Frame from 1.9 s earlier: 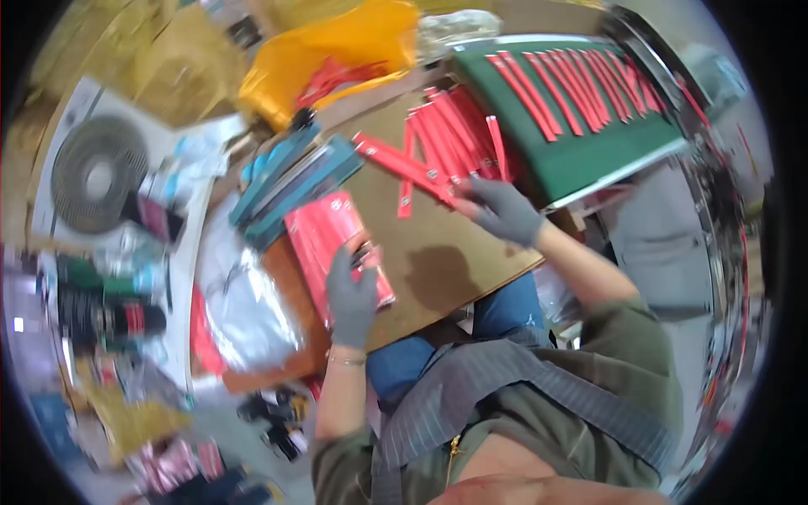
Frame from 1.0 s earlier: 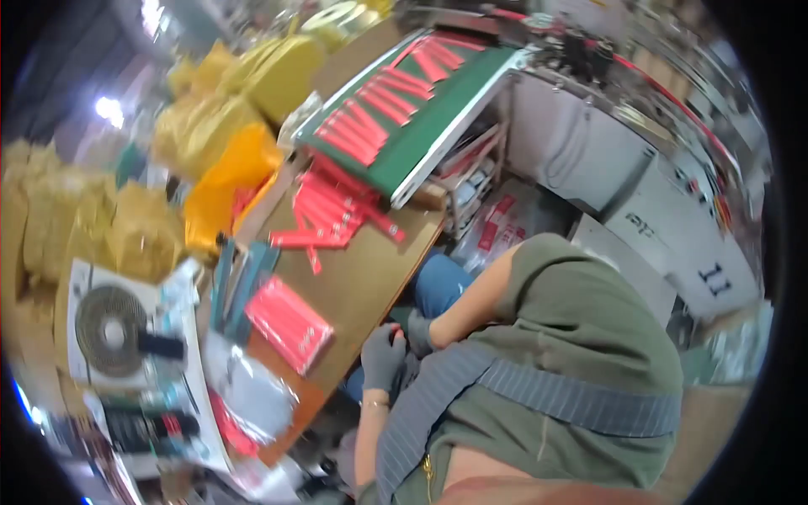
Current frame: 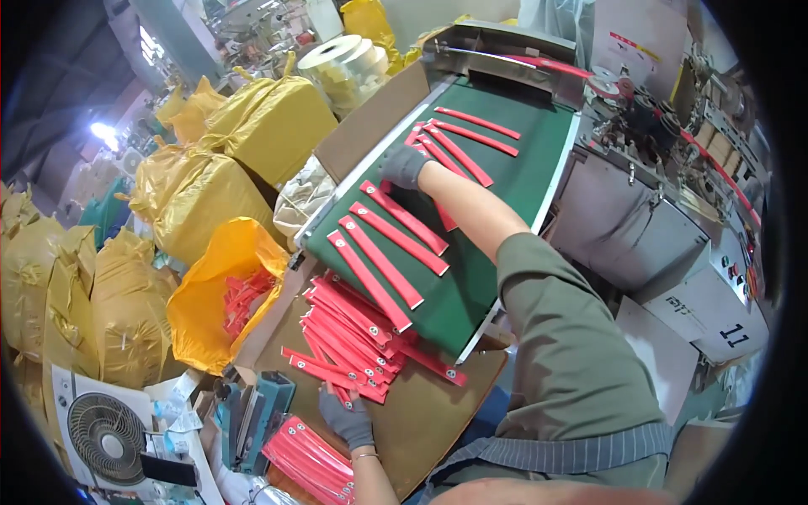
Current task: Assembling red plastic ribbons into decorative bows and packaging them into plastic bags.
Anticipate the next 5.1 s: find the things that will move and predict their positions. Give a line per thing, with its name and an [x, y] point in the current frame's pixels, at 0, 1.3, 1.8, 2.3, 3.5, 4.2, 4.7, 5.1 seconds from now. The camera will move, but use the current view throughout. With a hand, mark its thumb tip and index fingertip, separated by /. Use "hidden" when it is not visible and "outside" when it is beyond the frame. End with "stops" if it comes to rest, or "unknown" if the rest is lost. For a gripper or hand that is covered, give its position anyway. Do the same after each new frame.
bundle of red strips: [351, 338] [351, 338] [351, 338] [346, 353] [323, 414] outside outside [400, 502]
small clear plastic bag: outside outside outside outside outside outside outside [322, 493]
left hand: [353, 390]/[326, 383] [322, 387]/[309, 386] [334, 412]/[324, 406] [340, 399]/[331, 403] [370, 437]/[304, 410] outside outside outside
right hand: [389, 176]/[387, 176] [712, 210]/[720, 214] [700, 247]/[702, 243] [334, 307]/[327, 276] [342, 448]/[298, 384] [354, 492]/[356, 486] [340, 502]/[334, 493] [350, 494]/[334, 480]

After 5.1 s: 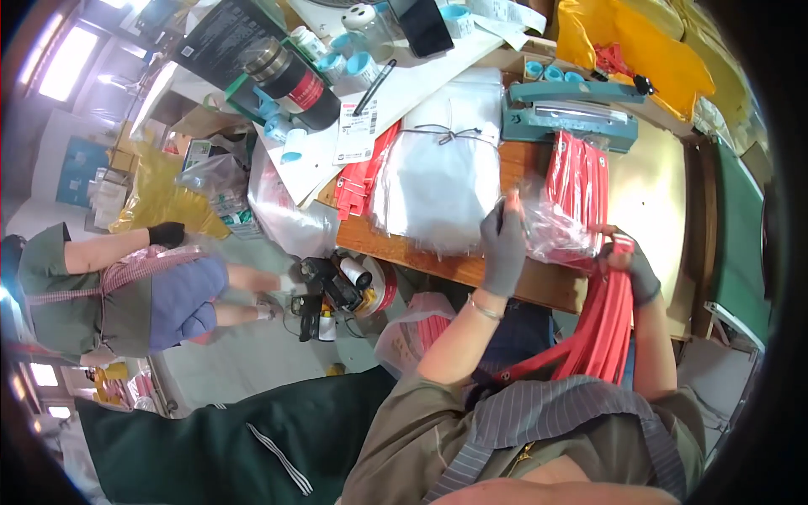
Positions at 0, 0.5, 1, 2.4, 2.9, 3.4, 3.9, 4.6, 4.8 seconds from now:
bundle of red strips: [603, 318] [594, 319] [616, 253] [621, 226] [623, 224] [623, 224] [619, 229] [676, 263] [671, 251]
small clear plastic bag: [555, 225] [578, 228] [607, 233] [623, 217] [624, 218] [624, 218] [621, 222] [678, 253] [676, 244]
single red strip: [537, 362] hidden hidden [573, 330] [575, 314] [578, 321] [662, 327] hidden hidden
left hand: [516, 198]/[527, 219] [586, 303]/[571, 311] [658, 285]/[645, 281] [600, 245]/[595, 240] [356, 169]/[370, 173] [420, 185]/[421, 178] [606, 246]/[604, 234] [682, 212]/[673, 188] [703, 220]/[691, 207]
right hand: [611, 264]/[592, 235] [616, 258]/[583, 249] [659, 268]/[662, 267] [564, 340]/[558, 357] [568, 324]/[562, 334] [573, 334]/[564, 335] [663, 358]/[653, 351] [710, 225]/[710, 217] [723, 210]/[723, 198]

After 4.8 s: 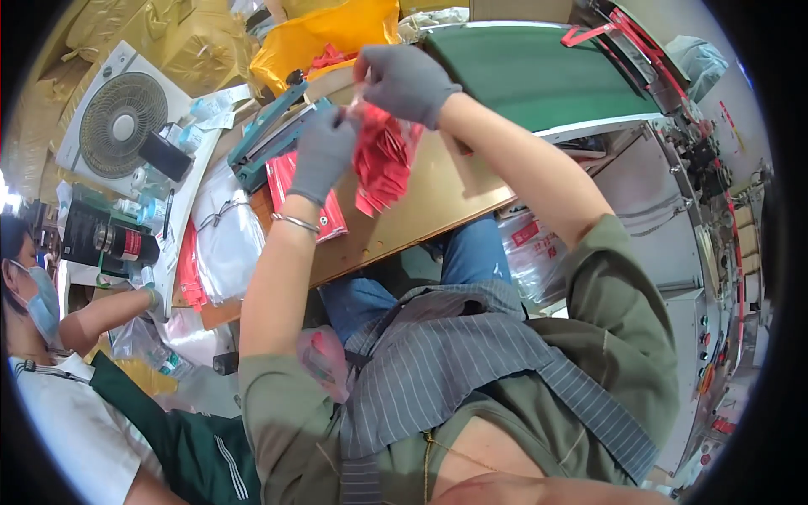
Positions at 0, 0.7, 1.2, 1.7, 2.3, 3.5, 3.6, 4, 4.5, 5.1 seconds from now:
flat clear packet of red strips: [316, 208] [316, 208] [316, 208] [316, 208] [316, 208] [293, 408] [327, 380] hidden hidden hidden
bundle of red strips: [383, 158] [384, 145] [342, 159] [324, 196] [305, 186] [286, 394] [322, 374] hidden hidden hidden
small clear plastic bag: [383, 149] [383, 141] [342, 155] [319, 185] [302, 181] [285, 397] [321, 374] hidden hidden hidden
teal heat sealer: [275, 139] [275, 139] [275, 139] [284, 134] [280, 148] [291, 133] stops
large translucent bag of red packets: [322, 362] [322, 362] [322, 362] [322, 362] [322, 362] [322, 362] [325, 369] [328, 368] [301, 347] hidden
left hand: [357, 115]/[353, 118] [334, 111]/[335, 116] [321, 113]/[327, 114] [309, 168]/[306, 164] [280, 184]/[268, 189] [353, 402]/[362, 408] [336, 412]/[347, 412] [337, 422]/[351, 425] [278, 313]/[266, 306] [509, 132]/[508, 117]
right hand: [372, 87]/[371, 80] [413, 80]/[414, 80] [359, 118]/[372, 85] [291, 78]/[306, 72] [305, 97]/[311, 98] [310, 379]/[278, 369] [327, 365]/[302, 366] [315, 337]/[307, 334] [308, 272]/[305, 251] [582, 181]/[578, 179]

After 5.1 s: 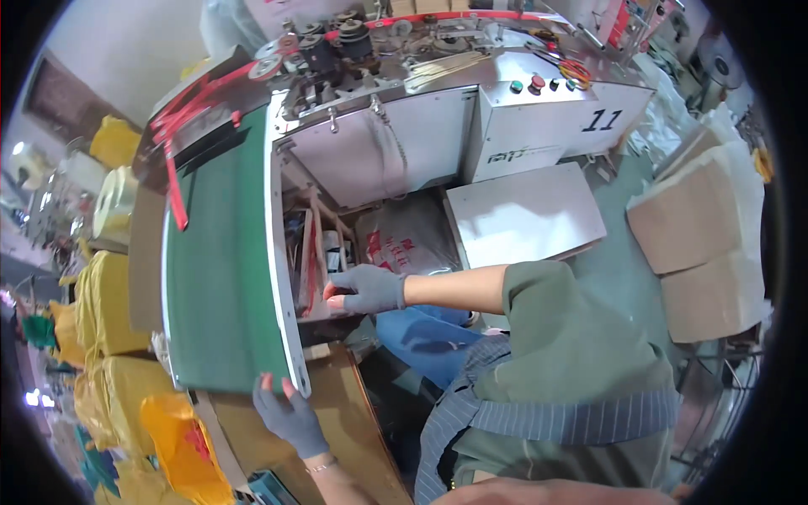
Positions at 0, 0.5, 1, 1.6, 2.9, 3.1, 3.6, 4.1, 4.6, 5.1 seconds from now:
scissors with yellow and orange handles: [567, 68] [560, 69] [553, 75] [314, 75] [300, 71] [299, 70] [300, 69] [299, 120] [338, 194] [120, 213]
long continuous red ribbon: [170, 141] [170, 141] [170, 141] [170, 141] [170, 141] [170, 141] [170, 141] [170, 141] [163, 160] [140, 206]
left hand: [284, 382]/[268, 376] [251, 264]/[224, 282] [247, 233]/[221, 254] [252, 220]/[224, 248] [252, 218]/[225, 248] [252, 217]/[225, 248] [252, 218]/[226, 249] [257, 218]/[229, 241] [166, 184]/[170, 194] [148, 275]/[165, 272]
right hand: [336, 303]/[333, 295] [564, 91]/[567, 88] [559, 90]/[559, 95] [332, 94]/[346, 127] [325, 85]/[335, 123] [325, 82]/[333, 121] [325, 79]/[336, 119] [337, 131]/[339, 177] [378, 200]/[380, 249] [157, 231]/[179, 248]

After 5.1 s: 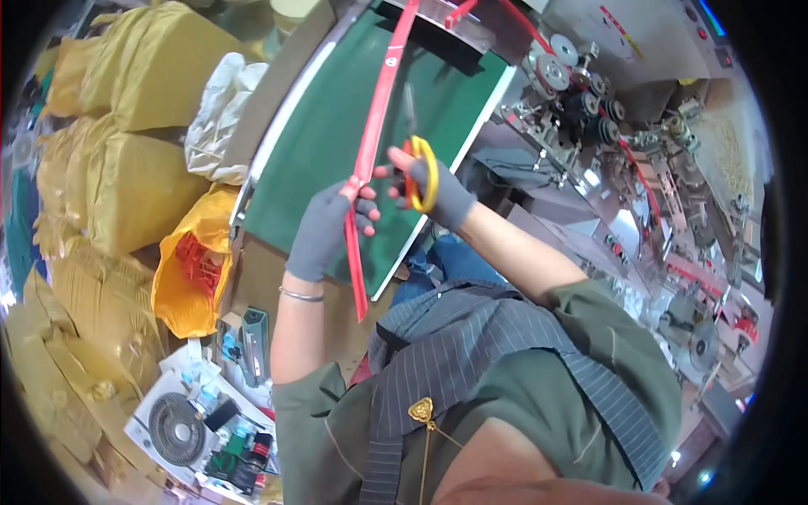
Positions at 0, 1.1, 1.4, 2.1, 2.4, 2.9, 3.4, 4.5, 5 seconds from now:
scissors with yellow and orange handles: [417, 162] [435, 210] [410, 205] [407, 169] [455, 153] [525, 181] [504, 234] [706, 66] [710, 131]
long continuous red ribbon: [383, 95] [359, 93] [363, 91] [386, 75] [399, 52] [409, 36] [408, 25] [385, 58] [385, 58]
short folded length of red ribbon: hidden hidden hidden [354, 290] [388, 250] [393, 279] [422, 277] [393, 246] [312, 226]
left hand: [354, 187]/[369, 189] [346, 195]/[357, 190] [349, 191]/[361, 192] [390, 226]/[377, 191] [365, 281]/[369, 277] [387, 320]/[392, 307] [410, 299]/[405, 282] [393, 277]/[394, 265] [333, 239]/[310, 217]
right hand: [393, 151]/[389, 167] [421, 222]/[426, 218] [400, 213]/[400, 221] [390, 202]/[399, 181] [426, 199]/[441, 173] [472, 248]/[477, 209] [459, 270]/[499, 230] [693, 101]/[698, 78] unknown

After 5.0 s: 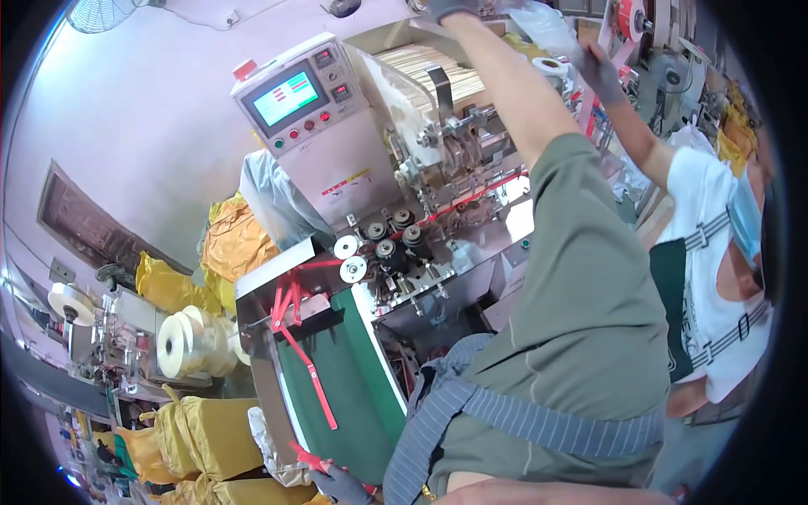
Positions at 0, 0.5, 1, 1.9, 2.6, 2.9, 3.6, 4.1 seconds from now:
scissors with yellow and orange handles: [280, 294] [337, 242] [385, 201] [460, 330] [450, 353] [385, 375] [352, 419] [390, 451]
long continuous red ribbon: [300, 353] [300, 353] [300, 353] [295, 337] [188, 282] [272, 379] [314, 459] [310, 451]
short folded length of red ribbon: [312, 460] [335, 467] outside hidden hidden hidden hidden hidden
left hand: [321, 458]/[313, 457] [334, 460]/[337, 459] outside [318, 355]/[310, 362] [201, 326]/[211, 328] [304, 429]/[313, 431] [356, 488]/[361, 481] [350, 478]/[342, 466]
right hand: outside [285, 94]/[293, 92] [369, 188]/[364, 193] [453, 339]/[459, 339] [444, 369]/[445, 358] [363, 391]/[372, 386] [341, 428]/[351, 429] [387, 468]/[402, 450]

